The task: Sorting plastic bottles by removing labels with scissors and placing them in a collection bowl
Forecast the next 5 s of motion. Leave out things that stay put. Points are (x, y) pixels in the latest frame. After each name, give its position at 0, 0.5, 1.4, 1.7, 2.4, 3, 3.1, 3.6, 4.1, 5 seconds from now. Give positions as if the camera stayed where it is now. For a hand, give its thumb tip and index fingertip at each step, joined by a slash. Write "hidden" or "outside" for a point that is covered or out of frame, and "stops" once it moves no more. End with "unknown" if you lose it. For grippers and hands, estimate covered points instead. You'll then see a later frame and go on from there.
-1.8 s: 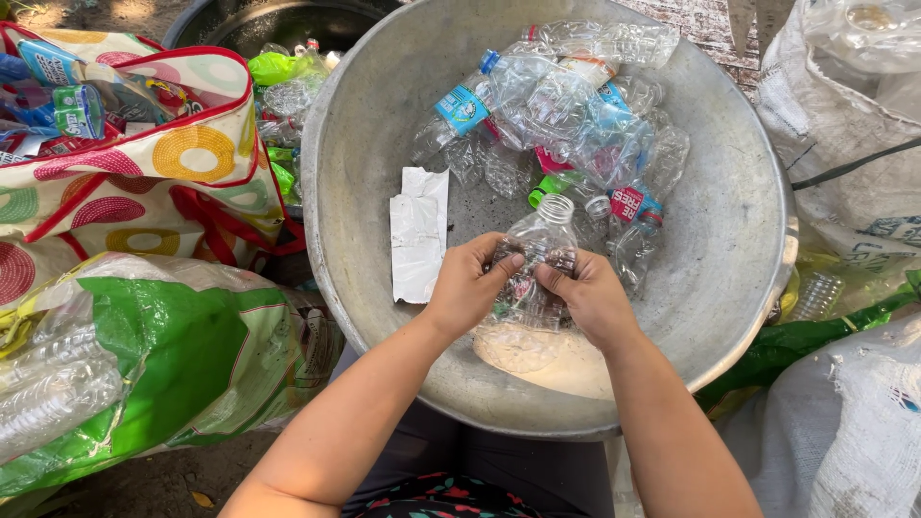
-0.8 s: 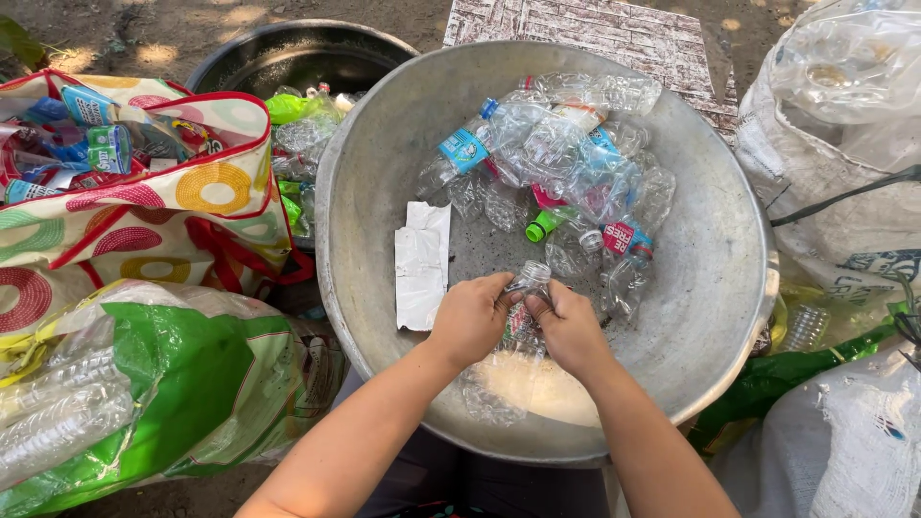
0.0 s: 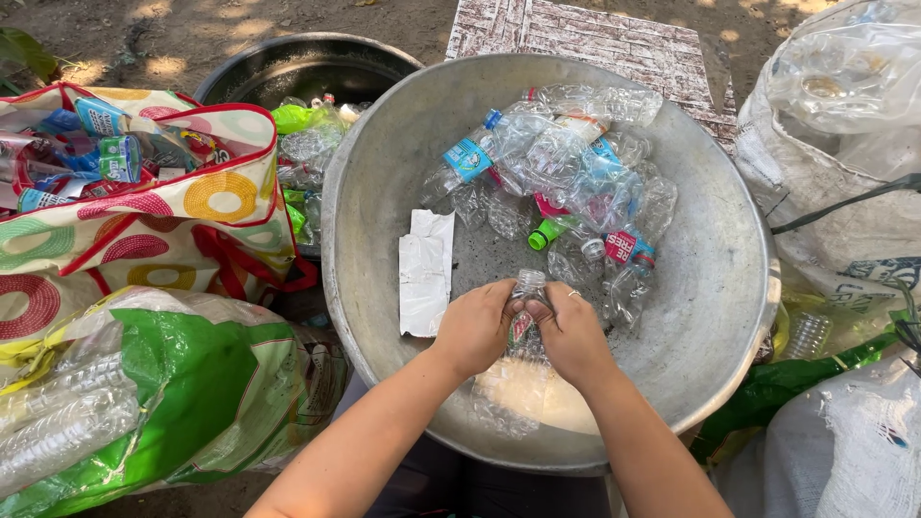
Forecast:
clear uncapped bottle without label: (520, 350) (519, 352) (517, 348) (524, 327) (548, 298) (530, 252) (520, 264) (291, 57) hidden hidden
left hand: (522, 300)/(516, 285) (520, 299)/(503, 307) (521, 298)/(523, 290) (523, 300)/(522, 296) (529, 305)/(525, 306) (521, 323)/(504, 291) (512, 339)/(497, 305) (327, 147)/(310, 135) (508, 267)/(498, 241) (521, 275)/(521, 255)
right hand: (527, 299)/(531, 300) (522, 298)/(535, 315) (517, 294)/(526, 305) (534, 289)/(540, 296) (564, 277)/(562, 278) (526, 328)/(534, 302) (522, 334)/(530, 310) (359, 123)/(363, 114) (595, 243)/(594, 218) (639, 204)/(629, 214)

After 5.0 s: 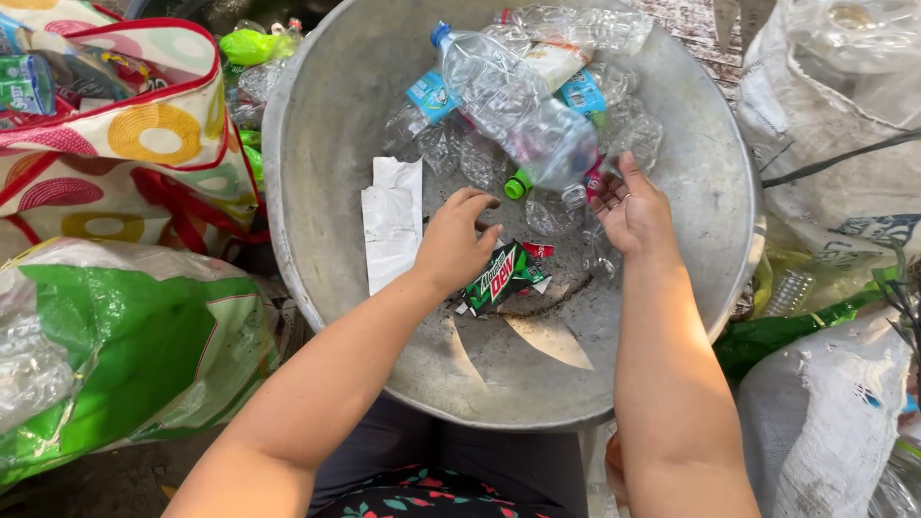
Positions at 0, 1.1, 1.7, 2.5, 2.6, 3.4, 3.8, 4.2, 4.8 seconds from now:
large clear bottle with blue neck: (518, 104) (493, 130) (516, 116) (526, 159) (524, 167) (499, 209) (509, 222) (510, 240) (491, 281)
left hand: (497, 229)/(498, 207) (497, 211)/(469, 172) (502, 215)/(487, 193) (496, 194)/(477, 175) (500, 198)/(483, 179) (496, 222)/(485, 198) (502, 226)/(485, 215) (516, 229)/(502, 213) (492, 200)/(480, 211)
right hand: (629, 153)/(618, 164) (511, 239)/(527, 197) (509, 221)/(522, 210) (528, 209)/(530, 205) (530, 206)/(530, 197) (527, 199)/(531, 198) (533, 204)/(535, 205) (552, 185)/(547, 183) (501, 222)/(504, 226)

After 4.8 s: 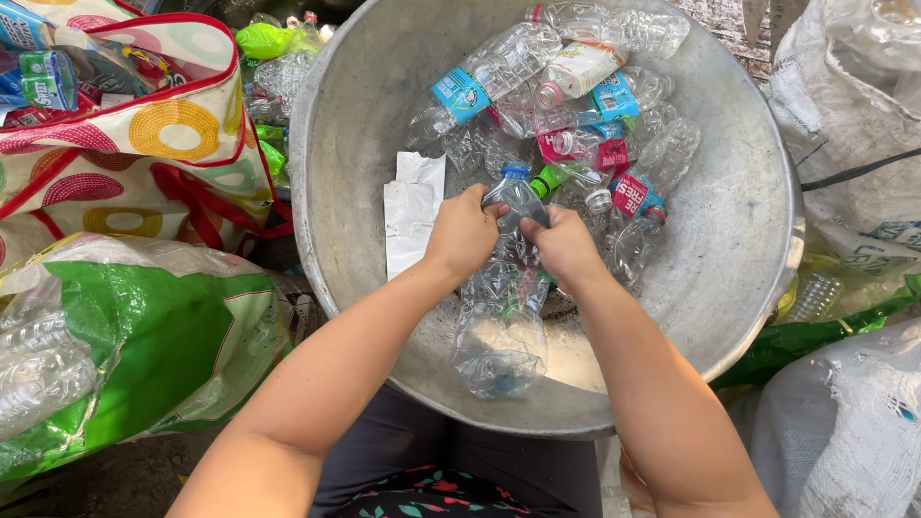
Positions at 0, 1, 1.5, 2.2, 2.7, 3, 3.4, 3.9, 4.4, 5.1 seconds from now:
large clear bottle with blue neck: (505, 281) (520, 263) (559, 232) (485, 336) hidden hidden hidden (276, 60) stops
clear bottle with blue Nature's Spring label: (482, 81) (482, 81) (482, 81) (482, 81) (482, 81) (482, 81) (482, 81) (482, 81) (482, 81) (468, 69)
black scissors: (478, 289) (478, 289) (478, 289) (478, 289) (478, 289) (478, 289) (478, 289) (514, 303) (511, 310) (550, 277)
green Mountain Dew label: (511, 296) (511, 296) (511, 296) (511, 296) (511, 296) (511, 296) (574, 321) (548, 289) (548, 309) (548, 309)
left hand: (509, 199)/(495, 210) (521, 229)/(509, 218) (518, 314)/(496, 243) (459, 396)/(448, 319) (206, 8)/(231, 17) (421, 151)/(410, 141) (500, 279)/(495, 280) (479, 282)/(477, 279) (478, 286)/(481, 285) (414, 103)/(411, 96)
right hand: (516, 221)/(519, 226) (548, 196)/(551, 203) (606, 170)/(609, 167) (518, 384)/(527, 334) (448, 0)/outside (518, 215)/(514, 196) (558, 295)/(551, 280) (534, 312)/(530, 282) (538, 316)/(535, 299) (553, 308)/(558, 296)

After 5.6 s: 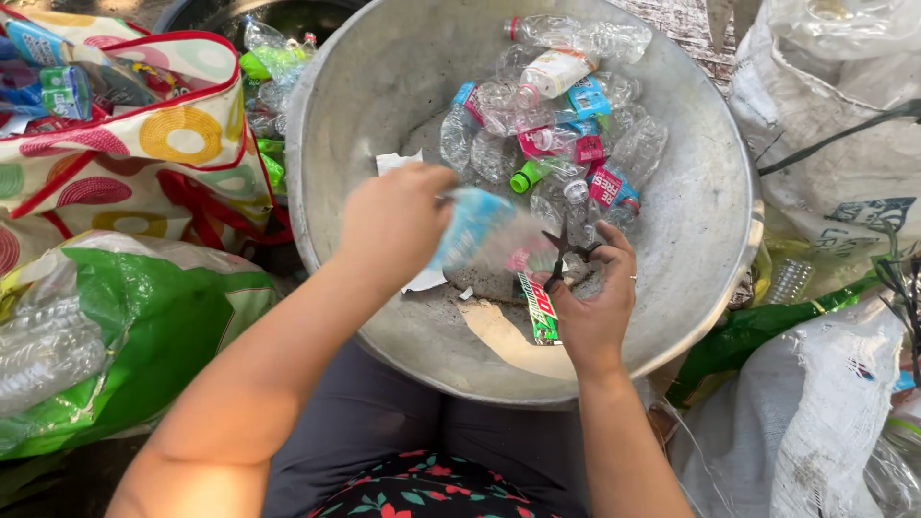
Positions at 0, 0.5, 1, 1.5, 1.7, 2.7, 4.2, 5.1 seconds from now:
clear bottle with blue Nature's Spring label: (468, 230) (521, 234) (473, 195) (485, 201) (485, 201) (488, 206) (498, 211) (504, 214)
black scissors: (564, 252) (578, 245) (508, 283) (515, 280) (514, 280) (520, 276) (527, 270) (529, 270)
left hand: (445, 199)/(449, 187) (516, 232)/(500, 205) (483, 215)/(450, 181) (480, 215)/(457, 181) (479, 213)/(455, 181) (487, 221)/(455, 182) (494, 230)/(463, 187) (498, 233)/(469, 189)
right hand: (533, 269)/(587, 262) (556, 259)/(590, 255) (545, 313)/(525, 320) (537, 311)/(530, 318) (536, 312)/(530, 320) (543, 308)/(539, 321) (552, 301)/(540, 314) (552, 302)/(539, 313)

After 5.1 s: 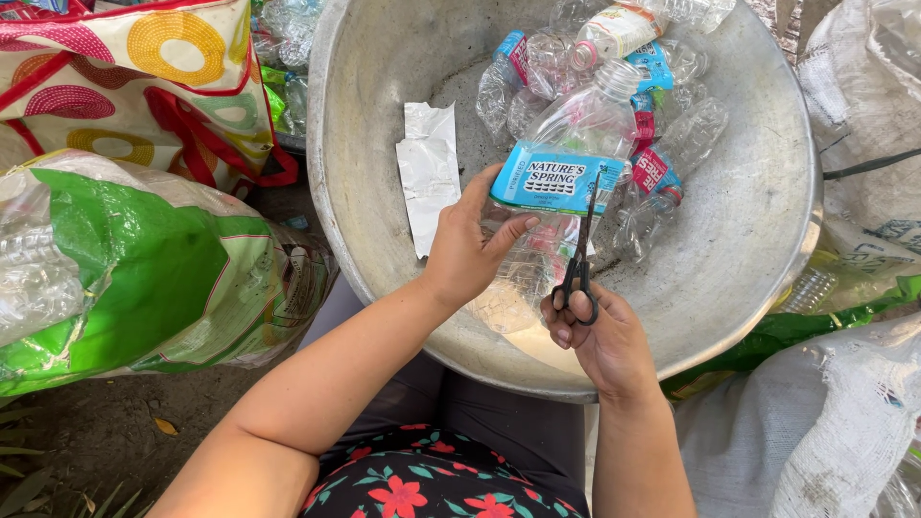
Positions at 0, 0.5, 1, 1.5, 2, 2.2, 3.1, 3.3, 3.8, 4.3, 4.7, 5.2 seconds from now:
left hand: (536, 215)/(507, 163) (534, 213)/(504, 162) (534, 213)/(504, 163) (534, 216)/(507, 166) (535, 215)/(508, 165) (536, 216)/(508, 165) (539, 221)/(513, 168) (541, 221)/(513, 169) (544, 227)/(519, 173) (540, 226)/(516, 172) (544, 228)/(519, 174) (551, 232)/(526, 176)

